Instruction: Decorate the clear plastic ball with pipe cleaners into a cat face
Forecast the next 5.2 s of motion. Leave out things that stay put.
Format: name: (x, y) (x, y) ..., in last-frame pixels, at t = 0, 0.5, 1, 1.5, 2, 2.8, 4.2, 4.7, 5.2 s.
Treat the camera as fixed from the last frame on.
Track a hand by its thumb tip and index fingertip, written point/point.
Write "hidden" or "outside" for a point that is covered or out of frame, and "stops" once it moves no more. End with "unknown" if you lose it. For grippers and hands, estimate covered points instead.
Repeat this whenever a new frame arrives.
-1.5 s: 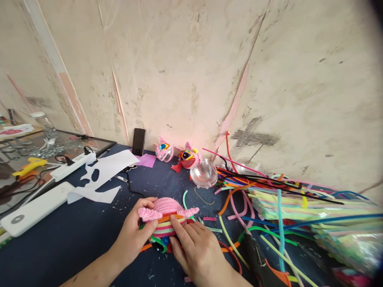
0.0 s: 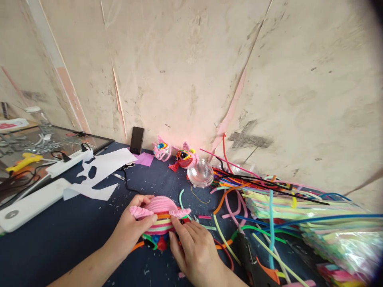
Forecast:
short orange pipe cleaner: (163, 216) (163, 216) (162, 217) (163, 216) (163, 216) (164, 215) (202, 186) (228, 187) hidden
black hot glue gun: (251, 264) (251, 264) (251, 264) (251, 264) (251, 264) (251, 264) (251, 264) (251, 264) (259, 273)
right hand: (172, 232)/(168, 218) (171, 236)/(166, 221) (172, 234)/(166, 217) (175, 229)/(169, 217) (174, 230)/(169, 217) (175, 228)/(170, 216) (213, 193)/(207, 192) (244, 195)/(234, 195) outside/(259, 262)

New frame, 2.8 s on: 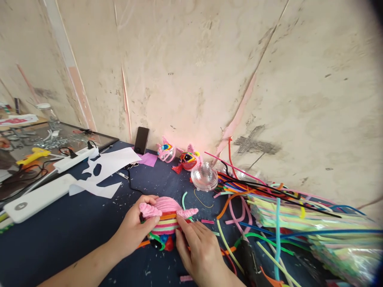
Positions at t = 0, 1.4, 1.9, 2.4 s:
short orange pipe cleaner: (168, 216) (207, 190) (234, 192) hidden
black hot glue gun: (252, 264) (252, 264) (252, 264) (264, 283)
right hand: (179, 230)/(174, 217) (219, 197)/(212, 196) (251, 201)/(240, 201) outside/(264, 272)

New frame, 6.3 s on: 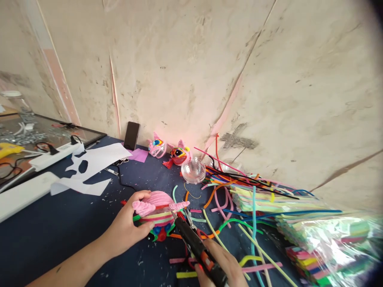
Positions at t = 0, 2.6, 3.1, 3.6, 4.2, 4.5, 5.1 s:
black hot glue gun: (199, 250) (226, 255) hidden hidden hidden hidden (221, 247)
left hand: (148, 220)/(152, 196) (149, 216)/(150, 196) (150, 217)/(151, 196) (149, 221)/(150, 197) (149, 220)/(149, 199) (147, 215)/(146, 205) (147, 213)/(146, 205)
right hand: (202, 259)/(198, 256) (247, 268)/(232, 244) (187, 195)/(187, 202) (183, 207)/(172, 207) (165, 213)/(158, 214) (164, 217)/(157, 215) (175, 221)/(164, 213)

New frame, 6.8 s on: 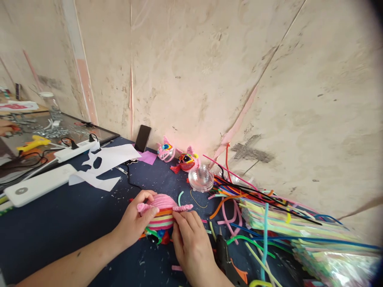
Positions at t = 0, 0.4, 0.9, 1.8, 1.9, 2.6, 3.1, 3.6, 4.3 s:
right hand: (179, 223)/(169, 213) (178, 222)/(169, 213) (182, 219)/(173, 213) (182, 226)/(171, 211) (182, 225)/(171, 211) (185, 218)/(177, 215) (192, 222)/(185, 224) (199, 215)/(195, 216) (195, 223)/(189, 222)

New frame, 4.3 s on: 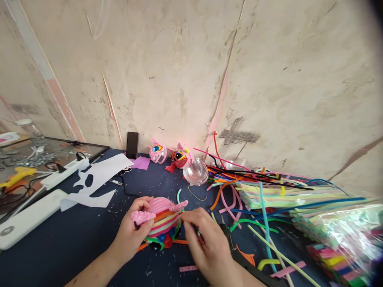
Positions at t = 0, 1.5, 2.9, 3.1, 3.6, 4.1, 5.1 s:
short orange pipe cleaner: (163, 214) (160, 218) (159, 217) (159, 219) (159, 222) (162, 217) (162, 216)
left hand: (152, 215)/(151, 210) (150, 221)/(153, 212) (147, 216)/(152, 204) (148, 217)/(152, 205) (150, 224)/(154, 210) (148, 221)/(154, 206) (154, 228)/(154, 206)
right hand: (188, 222)/(181, 222) (178, 237)/(165, 230) (179, 243)/(169, 236) (176, 245)/(166, 236) (174, 245)/(164, 237) (185, 228)/(176, 226) (185, 224)/(178, 227)

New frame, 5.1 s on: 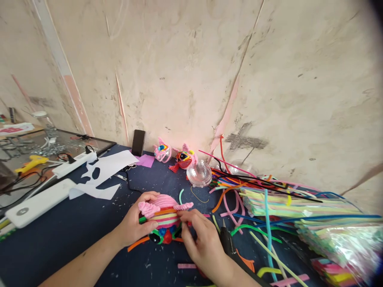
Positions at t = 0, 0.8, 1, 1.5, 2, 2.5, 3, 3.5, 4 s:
left hand: (157, 222)/(158, 202) (156, 226)/(159, 198) (156, 226)/(159, 196) (146, 207)/(152, 191) (126, 187)/(132, 185) (149, 211)/(151, 193) (156, 222)/(158, 200) stops
right hand: (187, 222)/(181, 223) (196, 212)/(197, 214) (205, 203)/(207, 211) (208, 200)/(208, 213) (209, 198)/(206, 199) (172, 234)/(159, 223) (162, 234)/(150, 227) (171, 227)/(157, 224) (169, 223)/(157, 220)

